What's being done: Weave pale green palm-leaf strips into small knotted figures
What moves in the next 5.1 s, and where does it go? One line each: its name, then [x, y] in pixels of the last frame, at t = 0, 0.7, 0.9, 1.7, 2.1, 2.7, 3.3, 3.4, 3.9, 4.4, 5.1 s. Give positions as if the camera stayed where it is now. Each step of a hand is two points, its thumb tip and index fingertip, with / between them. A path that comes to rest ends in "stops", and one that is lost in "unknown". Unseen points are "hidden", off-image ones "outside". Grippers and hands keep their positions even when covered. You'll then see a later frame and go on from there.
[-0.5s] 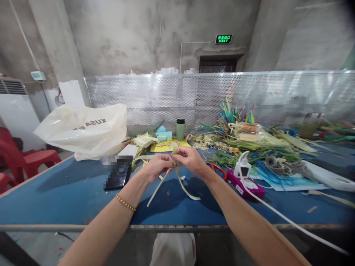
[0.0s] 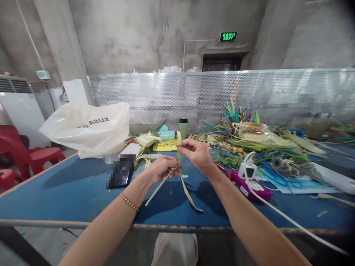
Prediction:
knotted pale green palm-leaf strips: [178, 167] [169, 158] [169, 158] [169, 158] [166, 154] [165, 157] [169, 154] [170, 154] stops
left hand: [180, 166]/[176, 167] [170, 157]/[172, 156] [169, 157]/[171, 155] [174, 154]/[174, 155] [168, 151]/[167, 151] [169, 151]/[167, 152] [172, 152]/[169, 152] [172, 152]/[169, 152] [172, 152]/[170, 153] [172, 152]/[170, 153] [174, 153]/[171, 155]
right hand: [178, 148]/[178, 149] [176, 157]/[174, 157] [177, 156]/[174, 156] [178, 155]/[175, 156] [186, 157]/[180, 160] [168, 165]/[167, 163] [170, 156]/[170, 159] [172, 154]/[171, 157] [171, 156]/[170, 154] [173, 157]/[170, 155] [173, 156]/[172, 157]

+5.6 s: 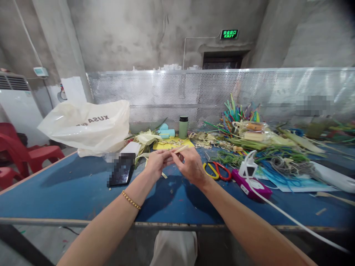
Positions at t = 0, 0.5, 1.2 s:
right hand: [174, 155]/[172, 153] [175, 167]/[169, 163] [174, 166]/[166, 165]

